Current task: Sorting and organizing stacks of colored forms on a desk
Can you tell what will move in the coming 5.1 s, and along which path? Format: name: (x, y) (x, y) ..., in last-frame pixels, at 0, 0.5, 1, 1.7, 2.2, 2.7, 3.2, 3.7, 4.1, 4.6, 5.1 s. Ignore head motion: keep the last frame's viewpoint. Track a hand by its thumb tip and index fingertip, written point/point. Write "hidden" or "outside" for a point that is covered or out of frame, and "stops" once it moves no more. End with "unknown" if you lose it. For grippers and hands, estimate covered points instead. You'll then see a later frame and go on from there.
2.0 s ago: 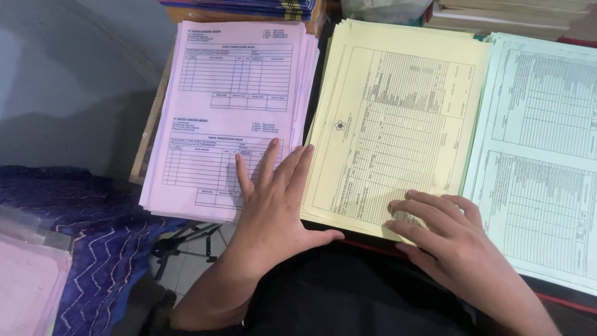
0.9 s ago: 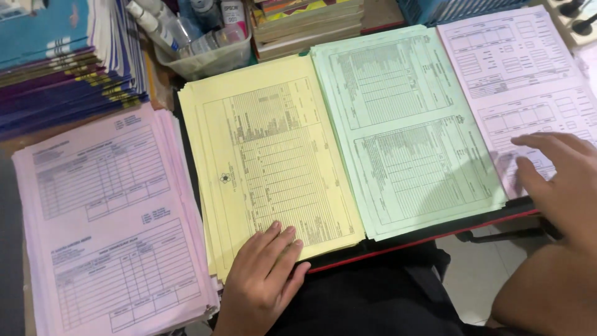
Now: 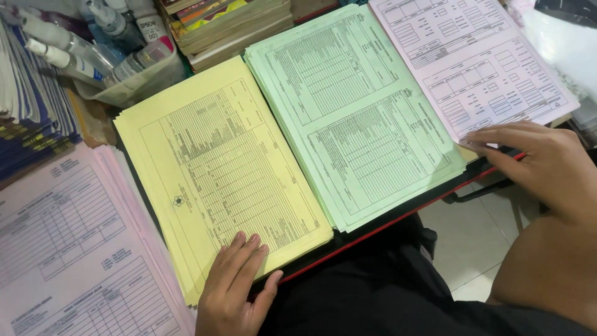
pink docket form with boxes: (471, 58) (473, 57) (301, 144) (94, 293) (54, 311) (11, 335) (66, 290) (70, 279) (53, 288) (54, 285) (81, 262)
yellow form with emblem: (224, 175) (224, 175) (224, 175) (224, 175) (224, 175) (224, 175) (224, 175) (208, 184) (212, 187) (210, 177) (233, 180)
left hand: (278, 271)/(265, 249) (276, 272)/(263, 249) (302, 283)/(260, 239) outside outside outside outside/(115, 275) (103, 335)/(112, 276) (123, 324)/(123, 281) (150, 309)/(144, 273) (213, 292)/(208, 265)
right hand: (477, 150)/(470, 139) (508, 114)/(528, 110) (320, 234)/(310, 235) (284, 278)/(253, 263) (280, 273)/(256, 261) (279, 274)/(256, 262) (274, 275)/(251, 263) (269, 276)/(248, 265) (278, 263)/(261, 257) (268, 254)/(259, 247) (270, 264)/(255, 239)

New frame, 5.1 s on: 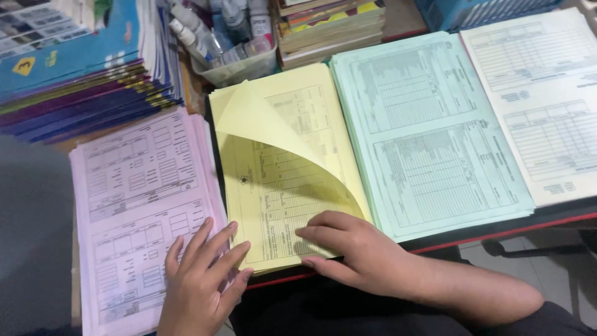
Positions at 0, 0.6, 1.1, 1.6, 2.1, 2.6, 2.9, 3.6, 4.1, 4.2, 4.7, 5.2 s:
yellow form with two tables: (541, 103) (541, 103) (541, 103) (541, 103) (541, 103) (541, 103) (585, 86) (587, 88) (587, 89) (585, 90) (583, 91) (578, 95)
left hand: (247, 271)/(247, 245) (268, 277)/(252, 250) (267, 278)/(250, 232) (267, 277)/(254, 236) (268, 271)/(253, 234) stops
right hand: (307, 259)/(297, 232) (314, 230)/(292, 200) (315, 148)/(296, 123) (335, 135)/(319, 109) (558, 147)/(541, 129) (557, 196)/(544, 172) outside/(588, 156) outside/(588, 158) (590, 183)/(582, 171) (588, 183)/(578, 175) (579, 195)/(567, 191) (569, 201)/(560, 198)

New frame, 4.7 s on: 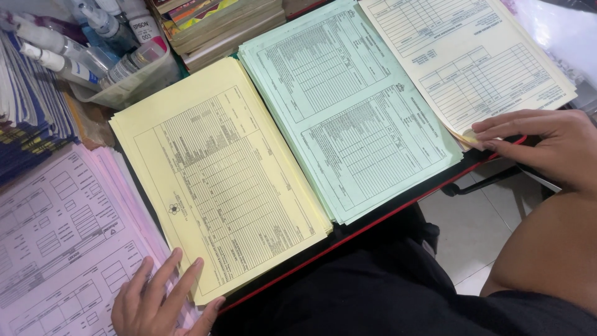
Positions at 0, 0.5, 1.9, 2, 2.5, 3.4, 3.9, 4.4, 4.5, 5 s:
yellow form with two tables: (466, 54) (465, 57) (461, 51) (460, 51) (456, 51) (145, 238) (139, 230) (114, 250) (129, 275) (264, 159)
left hand: (222, 292)/(197, 262) (222, 293)/(198, 262) (219, 293)/(196, 263) (218, 294)/(196, 263) (217, 295)/(195, 264) (180, 332)/(127, 294) (172, 331)/(144, 294) (174, 333)/(95, 297) (175, 332)/(89, 301) (182, 335)/(99, 297)
right hand: (491, 141)/(481, 139) (484, 147)/(477, 146) (489, 119)/(500, 112) (488, 120)/(496, 114) (510, 117)/(490, 115) (192, 318)/(162, 322) outside/(160, 330) (195, 334)/(179, 321) outside (338, 112)/(329, 97)

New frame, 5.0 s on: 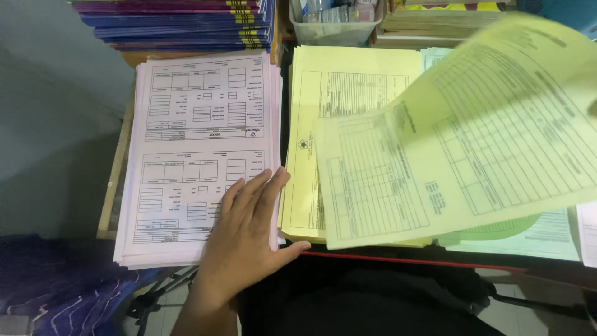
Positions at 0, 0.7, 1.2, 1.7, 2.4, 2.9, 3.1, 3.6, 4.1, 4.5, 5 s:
yellow form with two tables: (462, 145) (379, 129) (409, 159) (367, 140) (363, 143) stops
pink form with faint print: (590, 233) (590, 233) (590, 233) (590, 233) (590, 233) (590, 233) (590, 233) (590, 233) (590, 233) (590, 233) outside
green printed form: (494, 229) (494, 229) (494, 229) (494, 229) (494, 229) (521, 159) (513, 159) (511, 157) (511, 151) (502, 144) (502, 144)
left hand: (309, 244)/(283, 172) (311, 252)/(300, 191) (308, 252)/(306, 209) (309, 249)/(308, 199) (312, 245)/(310, 207) (307, 248)/(308, 208) (306, 248)/(306, 209) (305, 248)/(305, 211) (299, 246)/(300, 209) (297, 247)/(296, 207) (293, 244)/(291, 208)
right hand: (546, 144)/(547, 126) (436, 36)/(408, 50) (402, 56)/(382, 62) (396, 43)/(375, 45) (495, 105)/(492, 66) (526, 234)/(509, 186) (527, 228)/(500, 191) (506, 279)/(480, 211) (523, 274)/(495, 232) outside outside

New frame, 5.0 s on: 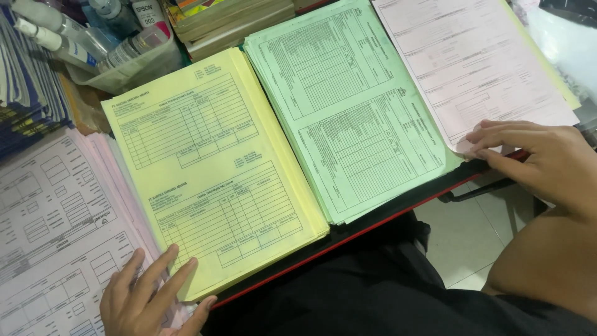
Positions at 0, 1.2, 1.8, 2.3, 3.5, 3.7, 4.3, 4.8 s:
pink form with faint print: (471, 61) (140, 299) (30, 287) (27, 296) (35, 291) (38, 291) (64, 280) (50, 270)
left hand: (213, 294)/(192, 264) outside outside (124, 331)/(61, 323) (195, 311)/(130, 271) (200, 318)/(131, 275) outside/(95, 297) outside/(224, 294)
right hand: (482, 150)/(470, 148) (349, 202)/(353, 207) (307, 231)/(299, 221) (285, 290)/(254, 278) (276, 278)/(258, 275) (276, 279)/(259, 275) (279, 284)/(264, 283) (315, 257)/(303, 255)

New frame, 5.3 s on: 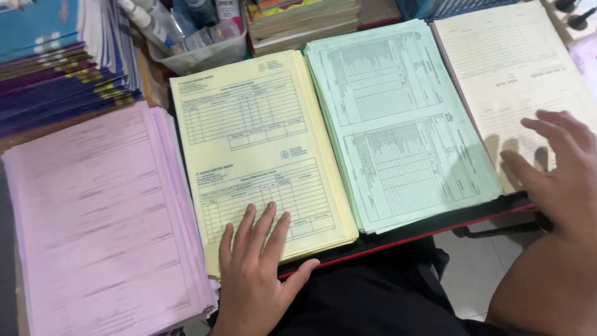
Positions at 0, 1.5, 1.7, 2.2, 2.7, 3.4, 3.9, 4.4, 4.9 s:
yellow Surat Jalan form: (518, 89) (524, 95) (523, 95) (525, 96) (520, 92) (521, 98) (523, 97) (487, 100) (294, 187)
left hand: (317, 261)/(287, 217) (304, 267)/(285, 222) (303, 267)/(284, 222) (302, 267)/(285, 223) (303, 267)/(285, 222) (304, 267)/(285, 221) (304, 267)/(285, 221) (308, 264)/(288, 220) (291, 255)/(224, 242)
right hand: (506, 153)/(522, 123) (532, 185)/(519, 178) (533, 175)/(533, 164) (528, 193)/(505, 176) (490, 138)/(496, 114) (461, 106)/(478, 80) (472, 105)/(473, 106) (475, 106)/(480, 101) (372, 219)/(345, 216)

